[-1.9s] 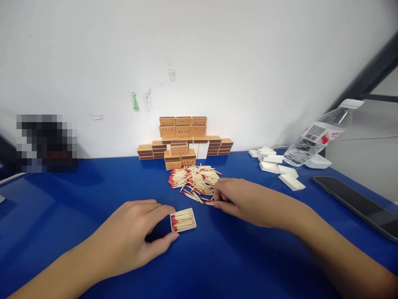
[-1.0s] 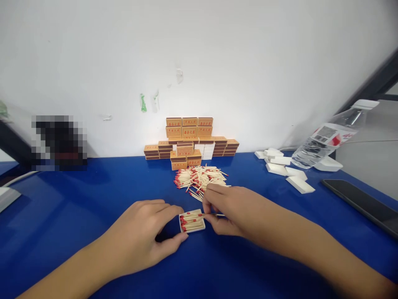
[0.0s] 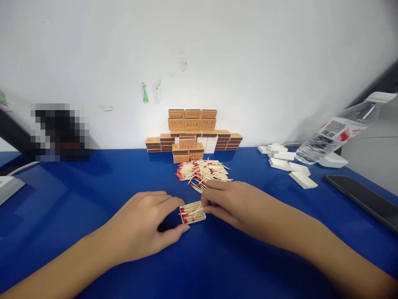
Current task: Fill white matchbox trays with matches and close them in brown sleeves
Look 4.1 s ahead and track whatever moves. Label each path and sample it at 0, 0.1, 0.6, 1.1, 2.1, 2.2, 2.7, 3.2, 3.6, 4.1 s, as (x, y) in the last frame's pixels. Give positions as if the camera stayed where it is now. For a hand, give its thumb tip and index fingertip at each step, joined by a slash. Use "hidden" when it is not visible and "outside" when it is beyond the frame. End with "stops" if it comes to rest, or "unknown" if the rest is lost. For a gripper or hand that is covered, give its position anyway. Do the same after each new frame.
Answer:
red-tipped match: hidden hidden hidden hidden hidden hidden hidden (221, 208) (209, 199) hidden
left hand: (184, 222)/(185, 210) (184, 222)/(185, 211) (185, 222)/(186, 212) (185, 221)/(185, 209) (187, 226)/(185, 216) (187, 227)/(183, 219) (185, 226)/(178, 221) (184, 219)/(186, 205) stops
right hand: (207, 206)/(210, 212) (207, 206)/(209, 212) (206, 205)/(209, 211) (207, 211)/(214, 218) (197, 208)/(200, 212) (196, 210)/(197, 213) (198, 215)/(187, 223) (225, 201)/(229, 199) (212, 201)/(217, 205) (211, 187)/(214, 193)

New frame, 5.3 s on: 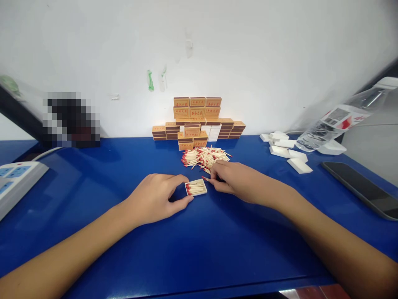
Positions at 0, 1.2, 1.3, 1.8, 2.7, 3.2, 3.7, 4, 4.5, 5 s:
white matchbox tray: (196, 188) (196, 192) (196, 192) (198, 196) (198, 197) (198, 196) (197, 194) (198, 194) (197, 190) (196, 190)
red-tipped match: (208, 179) (198, 191) (198, 192) hidden hidden hidden hidden hidden hidden hidden
left hand: (189, 196)/(189, 186) (191, 200)/(190, 191) (191, 200)/(190, 191) (191, 203)/(192, 192) (191, 204)/(189, 196) (191, 203)/(191, 193) (191, 201)/(192, 191) (191, 202)/(192, 190) (189, 199)/(190, 188) (190, 198)/(190, 187)
right hand: (211, 180)/(217, 185) (203, 193)/(201, 196) (202, 193)/(203, 197) (202, 192)/(203, 195) (201, 192)/(199, 197) (204, 194)/(200, 201) (205, 194)/(204, 202) (209, 192)/(200, 200) (216, 173)/(216, 180) (213, 175)/(216, 180)

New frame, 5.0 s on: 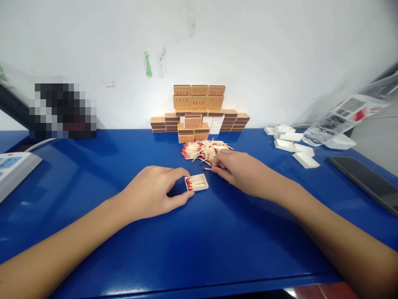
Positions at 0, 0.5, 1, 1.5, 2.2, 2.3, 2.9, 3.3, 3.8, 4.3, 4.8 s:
red-tipped match: (208, 169) (194, 181) hidden hidden hidden hidden hidden hidden hidden hidden hidden
red-tipped match: hidden hidden hidden (229, 175) (210, 169) (199, 179) hidden hidden hidden hidden hidden
red-tipped match: hidden hidden hidden hidden hidden hidden hidden hidden (205, 162) (198, 178) (196, 184)
right hand: (214, 168)/(218, 173) (204, 181)/(206, 184) (205, 184)/(206, 188) (226, 166)/(229, 171) (216, 171)/(220, 176) (209, 176)/(211, 180) (220, 159)/(222, 165) (210, 164)/(211, 166) (211, 162)/(216, 165) (204, 177)/(210, 182) (204, 180)/(202, 184)

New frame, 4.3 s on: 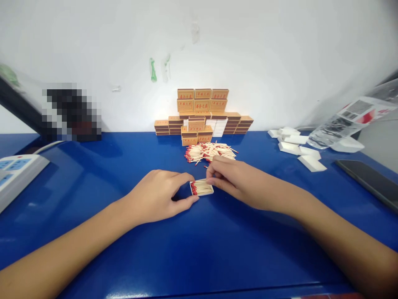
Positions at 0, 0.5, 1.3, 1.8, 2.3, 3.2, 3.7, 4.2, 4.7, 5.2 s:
red-tipped match: hidden hidden (211, 169) (209, 167) (200, 183) (200, 183) hidden hidden hidden hidden
red-tipped match: hidden hidden hidden hidden hidden hidden hidden (225, 172) (199, 185) hidden
right hand: (208, 180)/(214, 185) (208, 183)/(206, 187) (225, 158)/(227, 162) (215, 165)/(222, 171) (204, 179)/(206, 182) (203, 177)/(207, 180) (208, 176)/(209, 178) (228, 167)/(231, 173) (204, 186)/(206, 191) (201, 190)/(200, 192)

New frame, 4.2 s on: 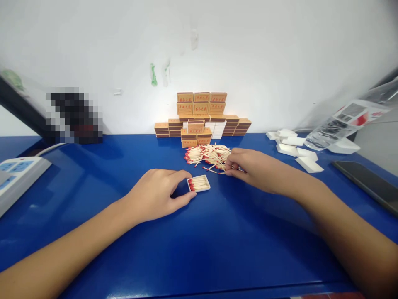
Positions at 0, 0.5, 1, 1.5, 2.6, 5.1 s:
red-tipped match: (224, 173) (198, 186) hidden hidden hidden hidden
left hand: (192, 191)/(192, 182) (195, 193)/(193, 185) (195, 195)/(190, 190) (193, 197)/(192, 191) (192, 197)/(193, 187) (275, 265)/(264, 257)
right hand: (227, 169)/(230, 175) (204, 187)/(206, 192) (201, 190)/(200, 193) (210, 194)/(195, 200) (205, 187)/(201, 178) unknown

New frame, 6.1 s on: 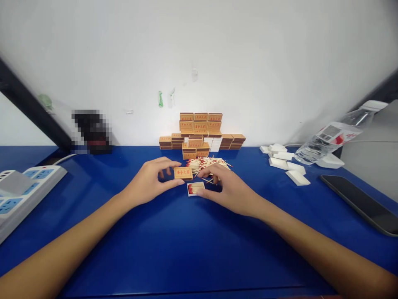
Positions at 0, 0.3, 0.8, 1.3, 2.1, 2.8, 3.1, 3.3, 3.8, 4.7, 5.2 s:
white matchbox tray: (196, 189) (197, 188) (202, 177) (201, 175) hidden hidden hidden hidden hidden hidden hidden
brown matchbox sleeve: (183, 173) (181, 176) (183, 176) (184, 175) (189, 171) (159, 138) (165, 135) stops
white matchbox tray: (278, 164) (278, 164) (278, 164) (278, 164) (278, 164) (278, 164) (278, 164) (278, 164) (278, 163) (279, 162) (193, 199)
left hand: (185, 182)/(184, 168) (183, 184)/(182, 172) (183, 185)/(183, 171) (185, 188)/(185, 169) (191, 183)/(184, 166) (161, 141)/(156, 133) (166, 139)/(161, 134) (168, 139)/(161, 134) (175, 168)/(174, 170) (176, 171)/(177, 173) (200, 210)/(195, 187)
right hand: (197, 190)/(199, 180) (203, 194)/(202, 185) (205, 183)/(204, 173) (204, 182)/(206, 172) (194, 200)/(195, 168) (204, 189)/(196, 180) (205, 188)/(197, 188) (206, 185)/(199, 188) (254, 142)/(250, 144) (278, 165)/(282, 167) (202, 204)/(200, 207)

